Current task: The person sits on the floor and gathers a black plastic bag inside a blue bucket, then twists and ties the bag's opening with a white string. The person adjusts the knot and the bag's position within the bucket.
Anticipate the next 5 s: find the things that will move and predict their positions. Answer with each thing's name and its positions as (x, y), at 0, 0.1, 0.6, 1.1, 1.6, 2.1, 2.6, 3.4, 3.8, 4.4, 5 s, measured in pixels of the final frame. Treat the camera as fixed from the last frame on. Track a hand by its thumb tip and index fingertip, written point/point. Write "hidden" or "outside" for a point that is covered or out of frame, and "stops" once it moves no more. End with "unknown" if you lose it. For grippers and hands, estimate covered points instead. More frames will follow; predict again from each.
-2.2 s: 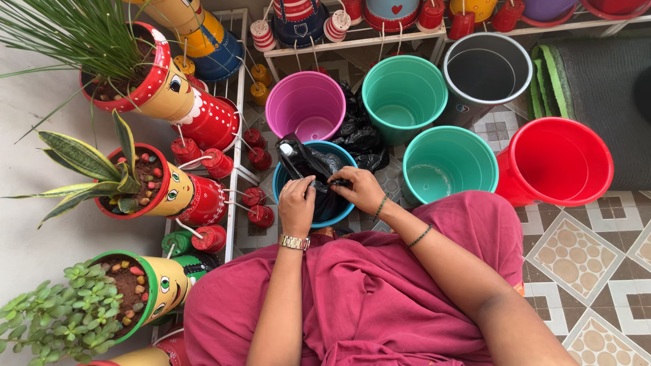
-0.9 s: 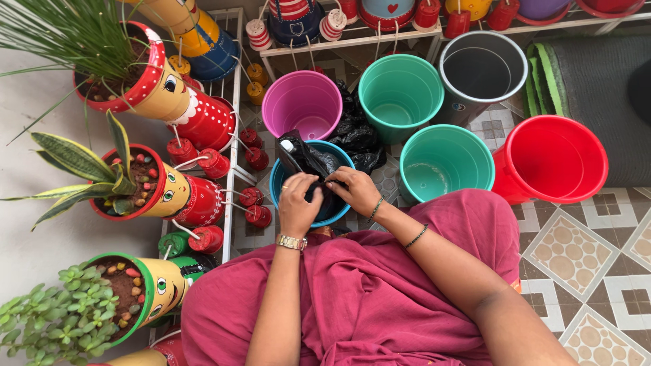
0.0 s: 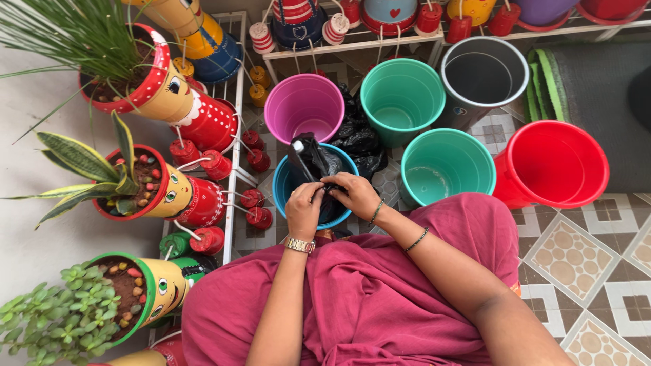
black plastic bag: (313, 169) (314, 167) (315, 166) (315, 169) (317, 166) (317, 165) (319, 165) (324, 170) (325, 172) (327, 168) (330, 166)
left hand: (322, 190)/(322, 185) (322, 189)/(319, 184) (320, 191)/(319, 181) (309, 185)/(314, 191) (313, 185)/(313, 188) (318, 187)/(322, 191) (318, 193)/(311, 176) (318, 200)/(319, 190) (313, 200)/(317, 189) (317, 197)/(319, 186) (324, 195)/(323, 187)
right hand: (331, 193)/(323, 179) (330, 194)/(322, 181) (329, 193)/(324, 185) (327, 197)/(325, 190) (327, 195)/(324, 187) (326, 196)/(321, 185) (329, 191)/(327, 183) (320, 202)/(322, 194) (339, 180)/(327, 168) (332, 189)/(329, 184) (334, 198)/(316, 175)

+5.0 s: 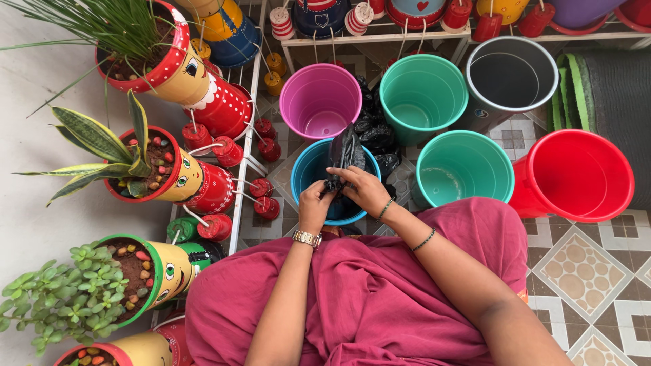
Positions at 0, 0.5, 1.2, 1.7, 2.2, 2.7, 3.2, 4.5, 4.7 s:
left hand: (335, 189)/(334, 181) (349, 195)/(337, 174) (339, 202)/(332, 165) (328, 197)/(337, 177) (339, 196)/(337, 174) (333, 196)/(335, 177) stops
right hand: (346, 193)/(329, 169) (346, 186)/(337, 178) (345, 187)/(339, 178) (341, 189)/(335, 182) (339, 189)/(333, 181) (345, 180)/(338, 173) (351, 180)/(339, 168) (354, 180)/(335, 170) (350, 181)/(341, 173)

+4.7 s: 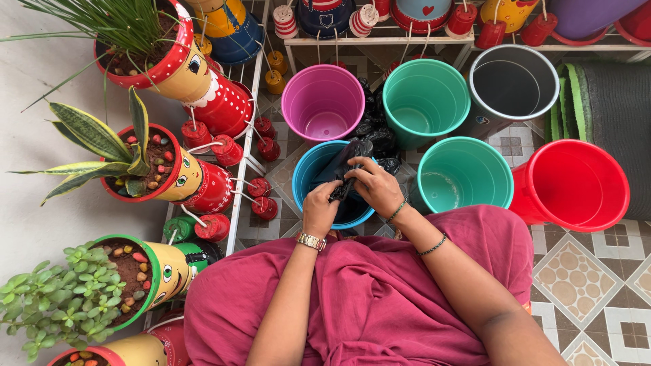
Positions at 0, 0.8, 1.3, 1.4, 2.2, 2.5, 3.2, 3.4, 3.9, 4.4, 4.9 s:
black plastic bag: (344, 172) (346, 171) (349, 175) (350, 175) (354, 170) (364, 169) (356, 176) (354, 175) (357, 172) (351, 173) (350, 174)
right hand: (356, 184)/(348, 176) (363, 179)/(359, 176) (362, 166)/(360, 157) (352, 179)/(352, 158) (388, 153)/(380, 147) (407, 143)/(401, 137) (376, 182)/(361, 169) (374, 186)/(361, 173) (355, 205)/(347, 197) (368, 182)/(362, 175) (349, 201)/(348, 183)

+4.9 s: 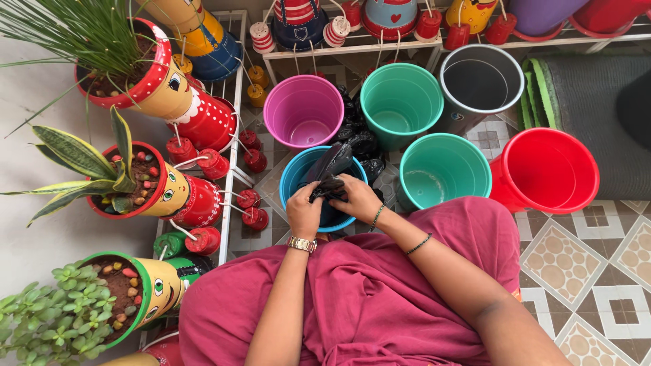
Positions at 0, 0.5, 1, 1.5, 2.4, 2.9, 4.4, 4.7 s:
left hand: (321, 195)/(318, 181) (338, 201)/(333, 177) (304, 184)/(304, 170) (338, 207)/(323, 183) (322, 201)/(320, 190) (317, 199)/(316, 195) (316, 200)/(320, 185) (317, 198)/(321, 177)
right hand: (332, 204)/(329, 186) (337, 202)/(334, 194) (333, 206)/(329, 197) (338, 206)/(332, 195) (328, 207)/(325, 199) (335, 194)/(328, 190) (342, 190)/(331, 183) (335, 200)/(327, 192)

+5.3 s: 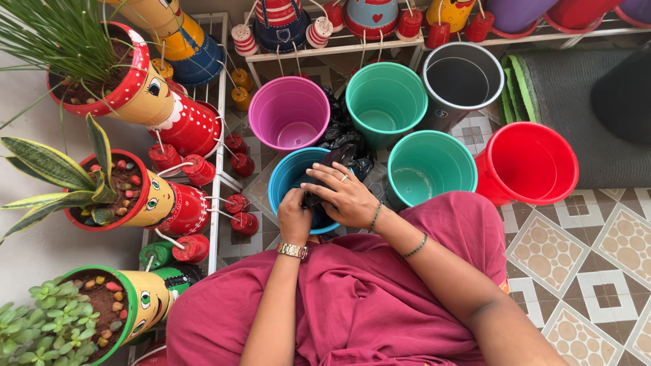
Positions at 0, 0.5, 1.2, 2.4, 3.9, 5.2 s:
right hand: (327, 203)/(306, 185) (322, 202)/(315, 196) (330, 198)/(316, 181) (323, 210)/(326, 202) (361, 154)/(359, 147) (325, 201)/(318, 192)

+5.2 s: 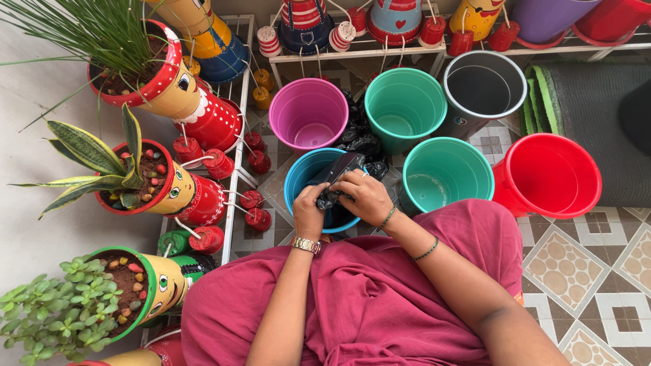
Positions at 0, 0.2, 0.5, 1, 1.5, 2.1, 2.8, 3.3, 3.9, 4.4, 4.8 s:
right hand: (340, 198)/(334, 189) (337, 199)/(331, 192) (337, 200)/(331, 189) (339, 196)/(331, 191) (345, 196)/(339, 183) (338, 195)/(334, 189) (352, 184)/(339, 177) (336, 198)/(328, 193) (350, 188)/(339, 175) (334, 199)/(328, 191) (345, 192)/(334, 173)

